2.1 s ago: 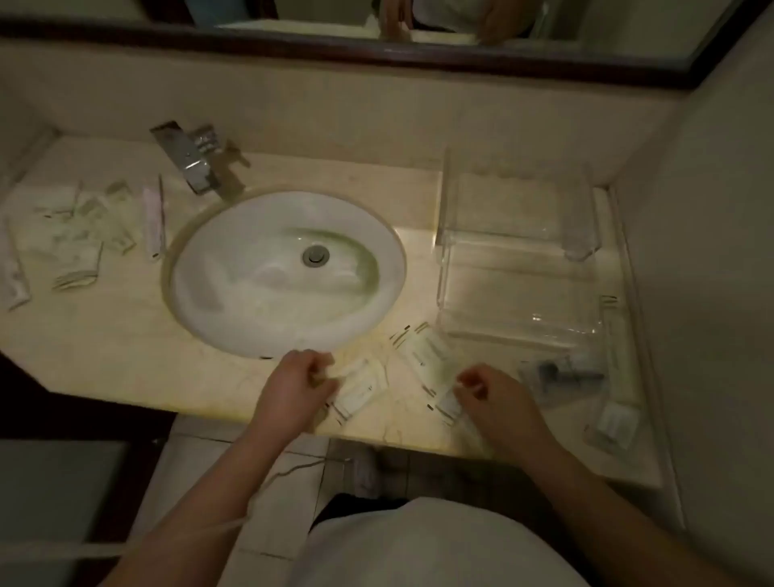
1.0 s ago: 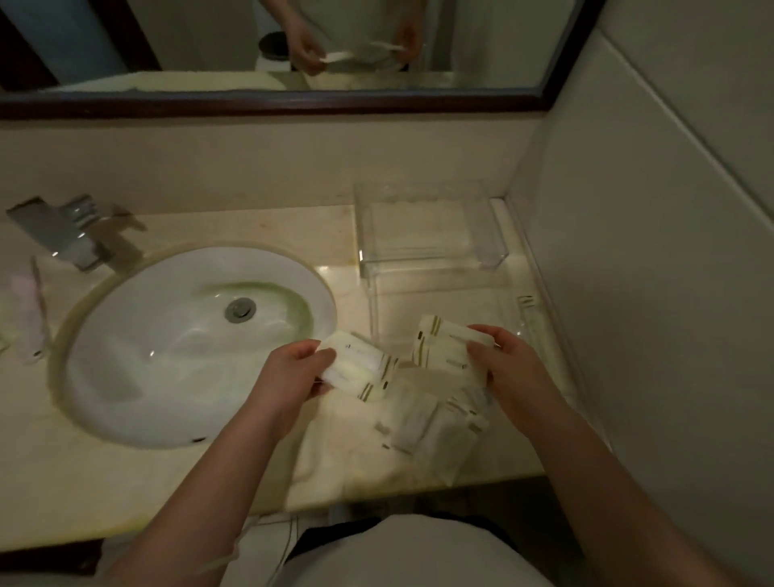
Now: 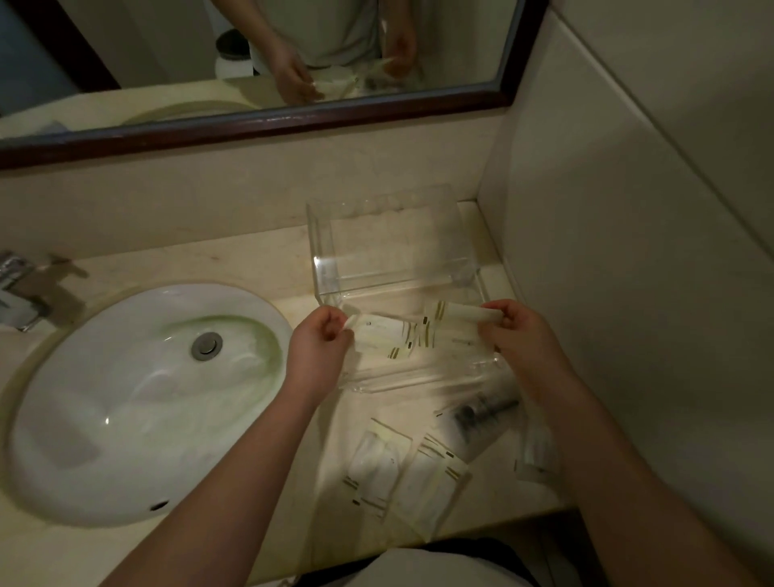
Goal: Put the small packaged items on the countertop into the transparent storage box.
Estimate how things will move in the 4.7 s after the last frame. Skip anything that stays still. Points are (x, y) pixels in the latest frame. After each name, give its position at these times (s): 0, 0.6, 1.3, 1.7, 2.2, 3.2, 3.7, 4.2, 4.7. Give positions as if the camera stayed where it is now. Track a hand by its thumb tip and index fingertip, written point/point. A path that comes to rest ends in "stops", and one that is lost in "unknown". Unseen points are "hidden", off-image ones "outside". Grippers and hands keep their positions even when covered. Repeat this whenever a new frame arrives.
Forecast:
small cream striped sachet: (462, 327) (454, 333) (426, 333) (450, 314) (422, 338) (438, 336) stops
small white striped sachet: (376, 467) (376, 467) (376, 467) (376, 467) (376, 467) (378, 452) (337, 405) (353, 393) (353, 368)
small white striped sachet: (427, 487) (427, 487) (427, 487) (427, 487) (427, 487) (412, 483) (449, 380) (444, 376) (434, 349)
left hand: (347, 335)/(348, 329) (338, 350)/(357, 355) (401, 379)/(391, 345) (415, 396)/(396, 357) (409, 388)/(399, 359) (381, 462)/(388, 451) (353, 416)/(333, 410) (353, 407)/(351, 390) (341, 402)/(355, 367)
right hand: (482, 330)/(476, 315) (486, 348)/(471, 347) (433, 342)/(428, 309) (465, 316)/(459, 323) (424, 347)/(430, 327) (419, 479)/(420, 458) (437, 395)/(445, 396) (451, 393)/(442, 387) (456, 363)/(445, 343)

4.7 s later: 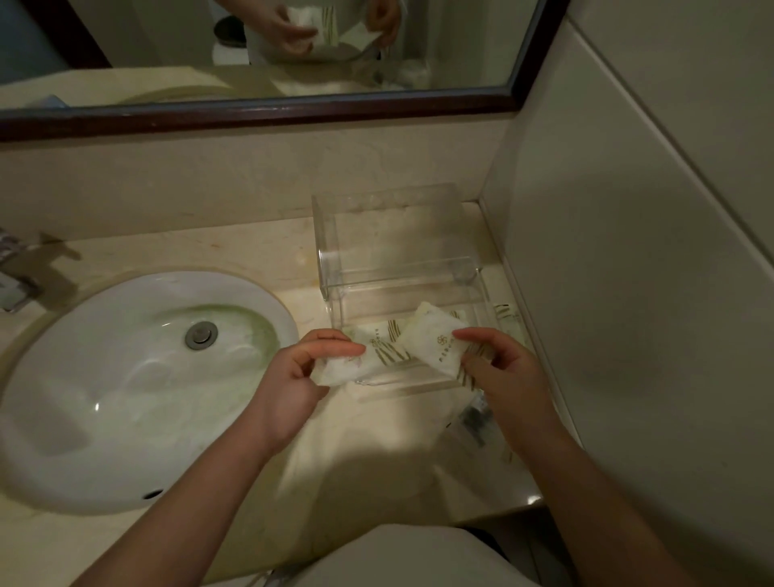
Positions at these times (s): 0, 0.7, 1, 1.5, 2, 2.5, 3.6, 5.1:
small white striped sachet: (358, 359) (367, 316) (378, 303) (370, 303) (369, 297) stops
small white striped sachet: (441, 343) (463, 305) (438, 300) (431, 298) (430, 292) stops
clear packet with dark item: (474, 421) (474, 421) (474, 421) (474, 421) (474, 421) (474, 421) (502, 404) (380, 337)
long cream striped packet: (509, 324) (509, 324) (509, 324) (509, 324) (509, 324) (509, 324) (530, 345) (412, 298)
left hand: (350, 392)/(366, 357) (368, 295)/(357, 287) (359, 305)/(351, 285) (385, 341)/(389, 322) (359, 343)/(361, 331) (393, 344)/(377, 315) (478, 425)/(471, 418) (370, 340)/(369, 339)
right hand: (463, 357)/(455, 336) (483, 295)/(496, 286) (453, 286)/(468, 277) (446, 310)/(455, 283) (417, 326)/(409, 313) (393, 324)/(382, 295) (529, 382)/(526, 375) (448, 307)/(452, 300)

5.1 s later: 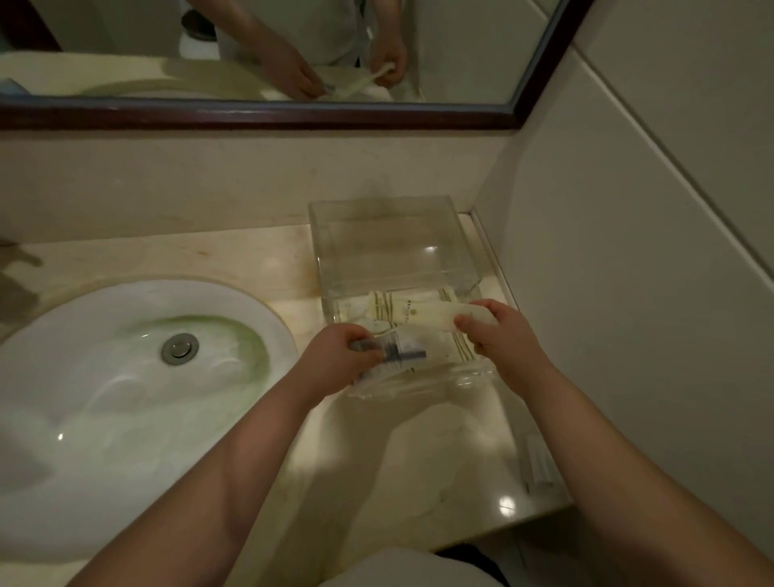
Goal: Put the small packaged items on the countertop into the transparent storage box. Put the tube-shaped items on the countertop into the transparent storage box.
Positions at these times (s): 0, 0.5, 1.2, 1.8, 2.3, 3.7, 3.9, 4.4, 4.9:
clear packet with dark item: (397, 352) (409, 354) (410, 357) (406, 361) (401, 358) (420, 358) (405, 356) stops
long cream striped packet: (429, 312) (436, 290) (368, 316) (363, 319) (375, 318) (394, 306) stops
small clear packet with white contents: (541, 462) (541, 462) (541, 462) (541, 462) (541, 462) hidden (551, 455) (403, 457) outside
left hand: (378, 354)/(376, 353) (395, 355)/(388, 354) (408, 353)/(385, 342) (406, 359)/(388, 356) (382, 353)/(383, 344) (400, 386)/(412, 359) (433, 410)/(447, 381) (346, 465)/(349, 431) outside
right hand: (457, 320)/(460, 313) (455, 270)/(454, 275) (383, 310)/(362, 302) (384, 322)/(364, 308) (403, 327)/(399, 317) (503, 397)/(508, 379) (527, 462)/(562, 445) (390, 461)/(395, 450) outside/(12, 569)

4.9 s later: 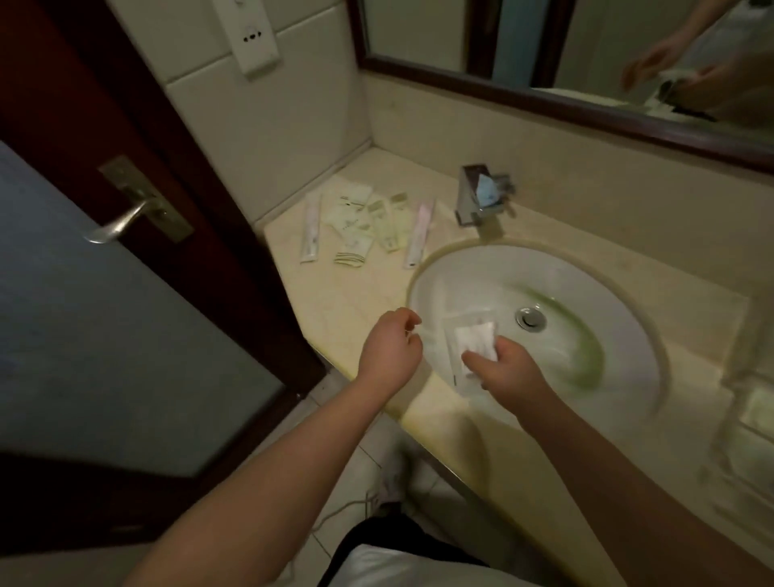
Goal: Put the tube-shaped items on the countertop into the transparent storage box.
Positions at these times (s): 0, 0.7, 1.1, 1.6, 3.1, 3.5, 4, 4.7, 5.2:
small clear packet with white contents: (474, 350) (401, 265) (419, 271) (437, 277) outside outside outside outside outside
long cream striped packet: (383, 225) (383, 225) (376, 210) (381, 206) outside outside outside outside outside
left hand: (412, 335)/(418, 322) (364, 244)/(347, 235) (401, 240)/(381, 228) (384, 231)/(378, 228) (714, 434)/(727, 452) (769, 415)/(773, 425) outside outside outside
right hand: (467, 355)/(466, 359) (398, 271)/(395, 273) (413, 274)/(414, 282) (433, 287)/(431, 282) outside outside outside outside outside

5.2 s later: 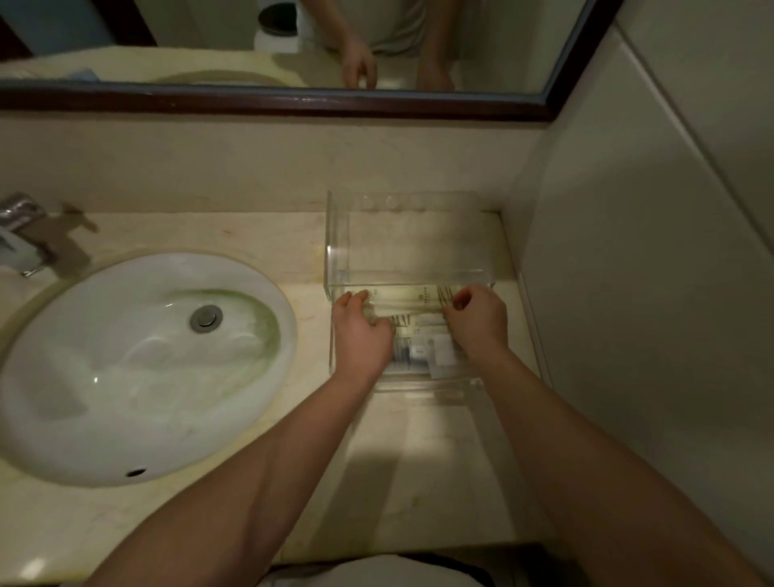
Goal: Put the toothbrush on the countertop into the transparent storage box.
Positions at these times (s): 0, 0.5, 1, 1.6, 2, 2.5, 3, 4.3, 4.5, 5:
wrapped pale pink toothbrush: outside outside outside outside outside outside (41, 361) (384, 354) (381, 319) (402, 319)
wrapped pink toothbrush: outside outside outside outside outside outside (63, 307) (480, 393) (482, 380) (483, 363)
left hand: (379, 322)/(365, 294) (222, 358)/(221, 329) outside outside outside outside outside (318, 334)/(324, 310) (326, 336)/(335, 310) (358, 333)/(368, 311)
right hand: (449, 306)/(454, 304) (276, 326)/(278, 304) outside outside outside outside (72, 379)/(58, 381) (474, 339)/(463, 329) (475, 330)/(464, 318) (480, 307)/(468, 302)

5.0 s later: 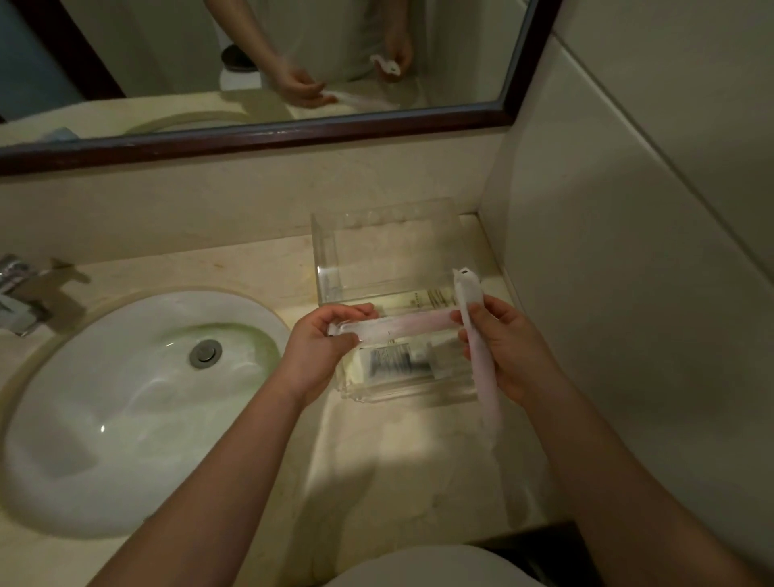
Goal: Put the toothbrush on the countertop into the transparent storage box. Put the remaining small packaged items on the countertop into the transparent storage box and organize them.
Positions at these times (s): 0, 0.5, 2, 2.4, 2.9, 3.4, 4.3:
wrapped pale pink toothbrush: (397, 326) (410, 332) (421, 312) (403, 314) (412, 316) (414, 319) (375, 336)
wrapped pink toothbrush: (479, 357) (492, 352) (441, 327) (407, 334) (415, 333) (415, 335) (384, 354)
left hand: (356, 345)/(363, 322) (361, 329)/(373, 324) (344, 321)/(353, 316) (342, 317)/(349, 307) (350, 331)/(360, 318) (380, 347)/(371, 314) (237, 382)/(214, 346)
right hand: (469, 303)/(457, 301) (470, 297)/(461, 300) (370, 343)/(374, 342) (463, 325)/(457, 314) (452, 333)/(464, 320) (435, 335)/(454, 298) (246, 364)/(267, 322)

